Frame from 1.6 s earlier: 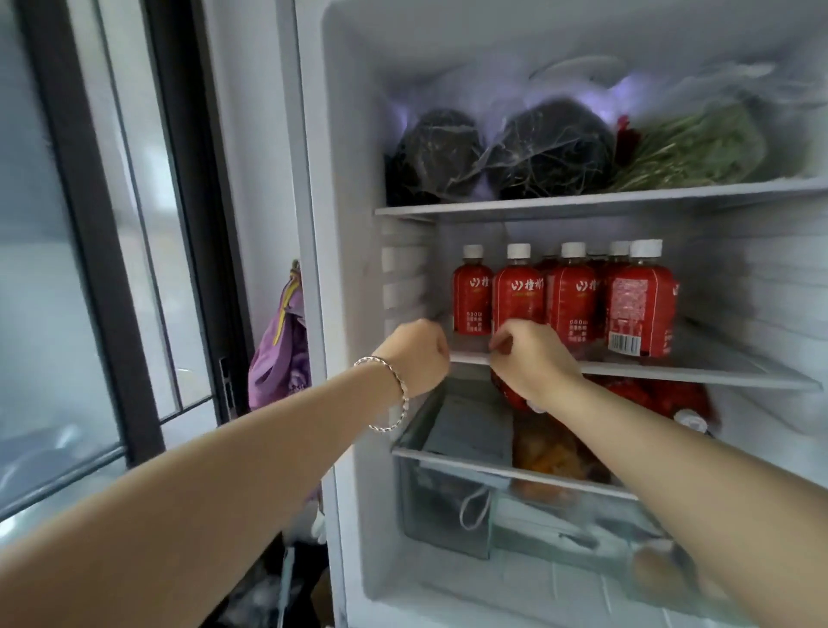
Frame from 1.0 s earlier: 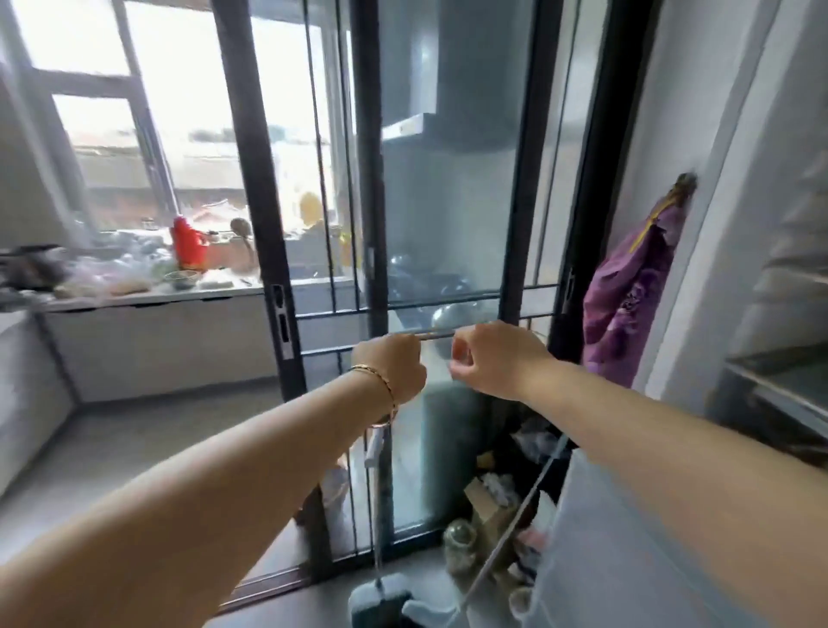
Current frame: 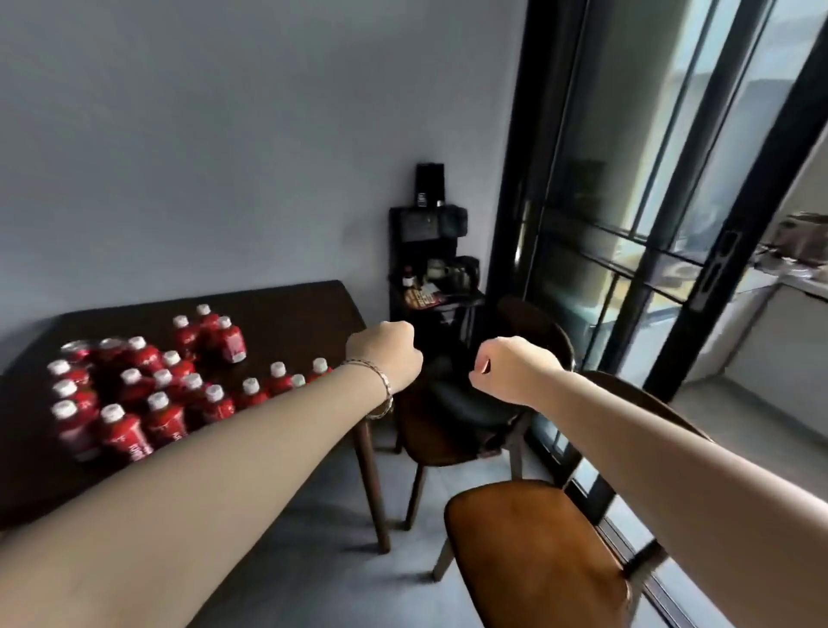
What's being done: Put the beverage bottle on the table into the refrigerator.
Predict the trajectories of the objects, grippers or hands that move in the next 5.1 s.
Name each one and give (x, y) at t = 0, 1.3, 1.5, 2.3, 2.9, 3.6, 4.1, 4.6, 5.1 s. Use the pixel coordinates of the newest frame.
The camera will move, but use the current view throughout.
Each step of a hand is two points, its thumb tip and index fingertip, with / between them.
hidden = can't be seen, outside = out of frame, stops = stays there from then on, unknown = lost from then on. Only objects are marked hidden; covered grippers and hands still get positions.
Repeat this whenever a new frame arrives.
red juice bottle with white cap: (207, 326) (207, 326) (207, 326) (215, 325) (327, 295) (705, 520) hidden hidden hidden
red juice bottle with white cap: (186, 338) (186, 338) (194, 340) (188, 355) (293, 313) (603, 474) hidden hidden hidden
red juice bottle with white cap: (230, 342) (230, 342) (226, 341) (237, 341) (356, 317) (757, 617) hidden hidden hidden
left hand: (405, 343)/(405, 350) (196, 305)/(189, 296) (196, 316)/(178, 303) (217, 312)/(213, 305) (334, 279)/(339, 268) (740, 482)/(748, 463) unknown
right hand: (469, 367)/(476, 367) (232, 310)/(237, 305) (215, 323)/(224, 316) (224, 321)/(239, 323) (345, 287)/(367, 296) (787, 540)/outside unknown

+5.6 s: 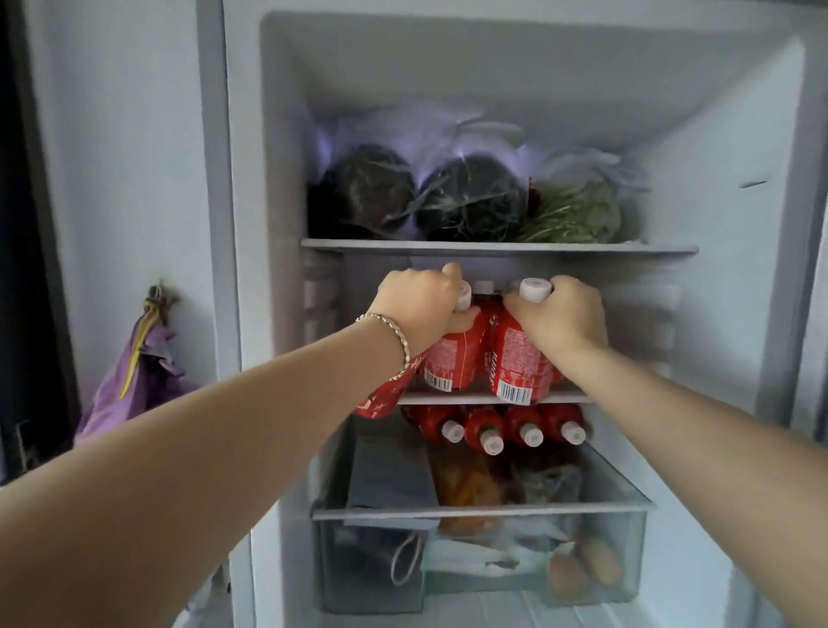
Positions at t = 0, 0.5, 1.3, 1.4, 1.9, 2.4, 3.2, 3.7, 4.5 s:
red juice bottle with white cap: (387, 390) (404, 368) (405, 336) (404, 335) (422, 352) hidden hidden hidden hidden
red juice bottle with white cap: (523, 352) (512, 339) (505, 336) (504, 335) (534, 350) hidden hidden hidden hidden
red juice bottle with white cap: (556, 366) (558, 330) (551, 330) (551, 330) (588, 351) hidden hidden hidden hidden
left hand: (477, 300)/(444, 276) (488, 282)/(452, 273) (415, 332)/(383, 284) (406, 334)/(384, 288) (297, 511)/(287, 568) unknown
right hand: (507, 291)/(525, 305) (492, 299)/(526, 282) (483, 335)/(503, 295) (491, 342)/(510, 299) (374, 464)/(358, 478) unknown

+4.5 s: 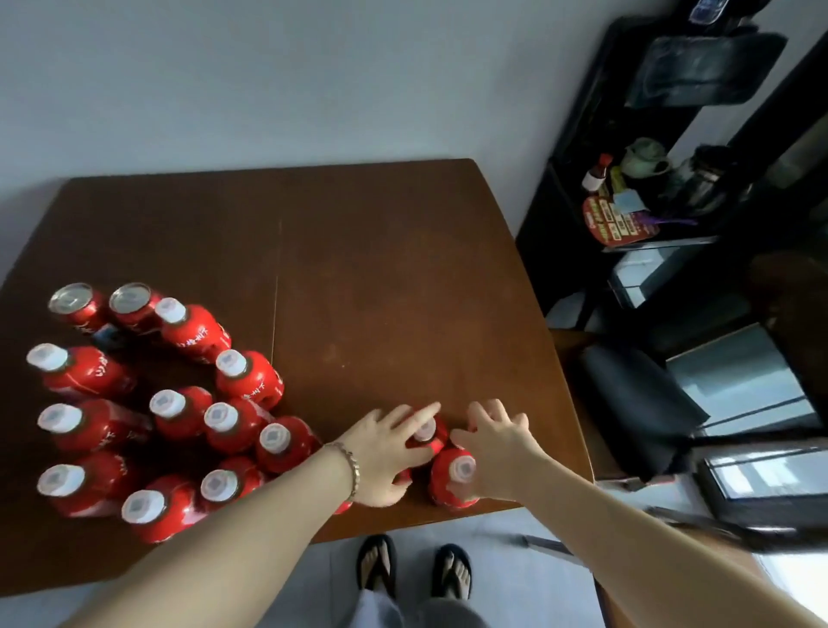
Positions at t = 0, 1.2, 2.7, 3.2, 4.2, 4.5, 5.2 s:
red juice bottle with white cap: (396, 477) (403, 439) outside hidden hidden hidden hidden
red juice bottle with white cap: (428, 435) (434, 362) outside hidden hidden hidden hidden
red juice bottle with white cap: (453, 478) (454, 445) outside hidden hidden hidden hidden
left hand: (410, 471)/(436, 443) (427, 365)/(427, 348) outside unknown
right hand: (449, 481)/(450, 433) (460, 407)/(483, 411) outside unknown

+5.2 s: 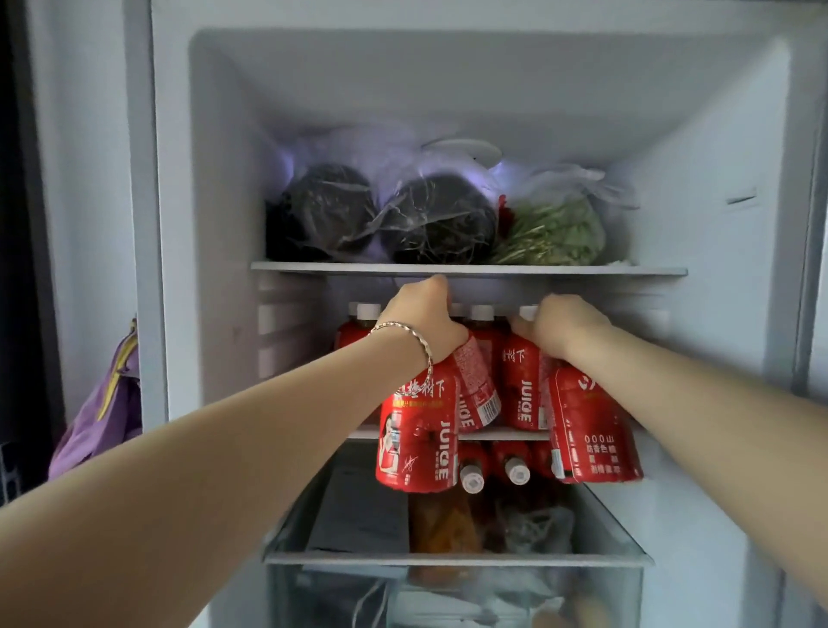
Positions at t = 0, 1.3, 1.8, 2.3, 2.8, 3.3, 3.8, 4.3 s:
red juice bottle with white cap: (418, 425) (442, 435) (437, 433) (440, 421) (499, 388) (471, 358) stops
red juice bottle with white cap: (472, 382) (488, 376) (487, 372) (473, 361) (444, 363) (418, 365) stops
red juice bottle with white cap: (527, 375) (526, 370) (533, 359) (509, 364) (533, 361) (533, 361) (533, 361) hidden
red juice bottle with white cap: (591, 421) (593, 355) (564, 359) (564, 359) (564, 359) (564, 359) (564, 359) hidden
left hand: (458, 325)/(448, 305) (475, 317)/(477, 307) (473, 320)/(475, 306) (469, 296)/(475, 280) (546, 285)/(529, 274) (400, 410)/(407, 389) (355, 446)/(360, 427) outside
right hand: (508, 316)/(537, 322) (543, 378)/(562, 332) (455, 416)/(495, 334) (483, 386)/(549, 345) (456, 414)/(509, 331) (443, 372)/(510, 330) (426, 425)/(432, 427) outside

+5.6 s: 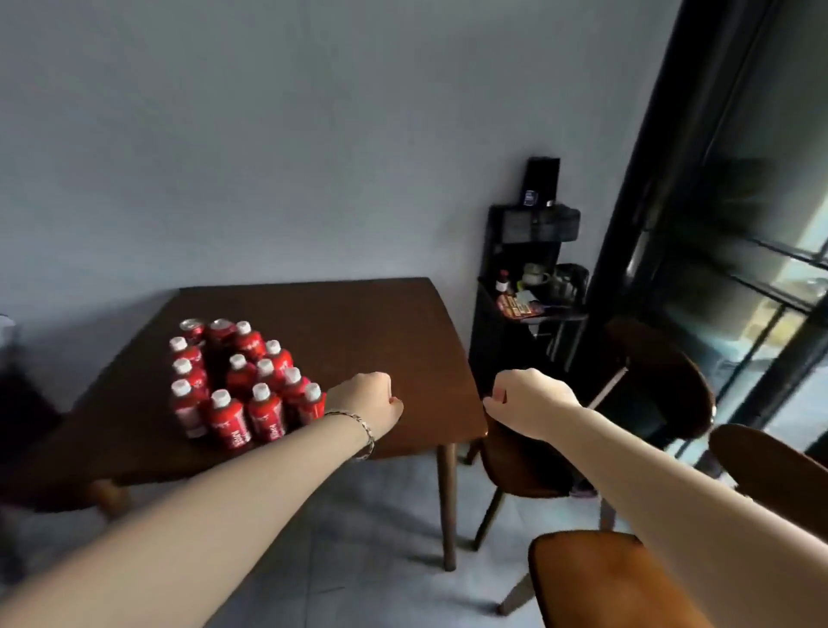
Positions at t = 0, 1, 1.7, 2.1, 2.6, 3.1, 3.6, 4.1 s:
red juice bottle with white cap: (241, 375) (241, 375) (243, 354) (241, 363) (248, 360) (287, 309) (377, 353) outside
red juice bottle with white cap: (250, 342) (250, 342) (249, 336) (252, 342) (255, 337) (299, 288) (422, 328) hidden
red juice bottle with white cap: (269, 377) (269, 377) (273, 369) (278, 368) (280, 366) (344, 316) (444, 368) outside
red juice bottle with white cap: (278, 359) (278, 359) (287, 344) (289, 344) (300, 340) (353, 358) (444, 389) outside
left hand: (394, 392)/(389, 398) (240, 348)/(242, 344) (252, 335)/(243, 340) (258, 340)/(245, 342) (267, 337)/(254, 338) (306, 290)/(302, 275) (410, 335)/(414, 328) outside
right hand: (482, 392)/(496, 401) (253, 372)/(247, 351) (263, 352)/(278, 353) (266, 351)/(280, 351) (273, 348)/(291, 351) (344, 293)/(357, 302) (449, 336)/(453, 357) outside

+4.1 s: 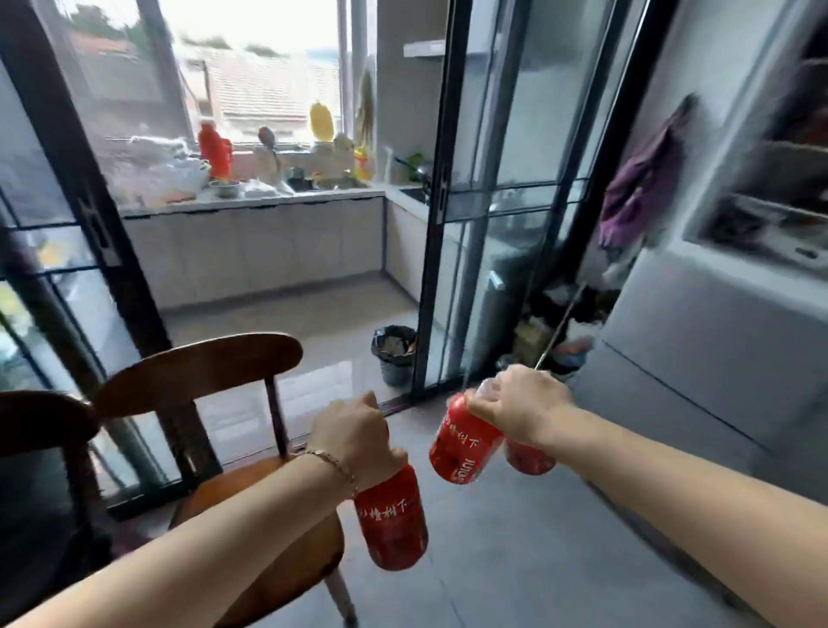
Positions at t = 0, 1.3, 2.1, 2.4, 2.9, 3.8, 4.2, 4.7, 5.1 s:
red juice bottle with white cap: (391, 514) (694, 227) (777, 201) (779, 208) (782, 219) (789, 226) (782, 223) (780, 222) (798, 216)
red juice bottle with white cap: (467, 436) (749, 200) (827, 164) outside outside stops
red juice bottle with white cap: (529, 452) (779, 189) outside outside outside outside outside outside outside
left hand: (405, 434)/(379, 417) (728, 181)/(713, 174) (810, 153)/(797, 152) (820, 164)/(803, 166) outside/(817, 175) outside/(827, 180) outside/(812, 180) outside/(808, 180) outside/(809, 180)
right hand: (461, 389)/(493, 408) (762, 189)/(784, 203) outside outside outside outside outside (820, 194)/outside (779, 207)/(808, 195)

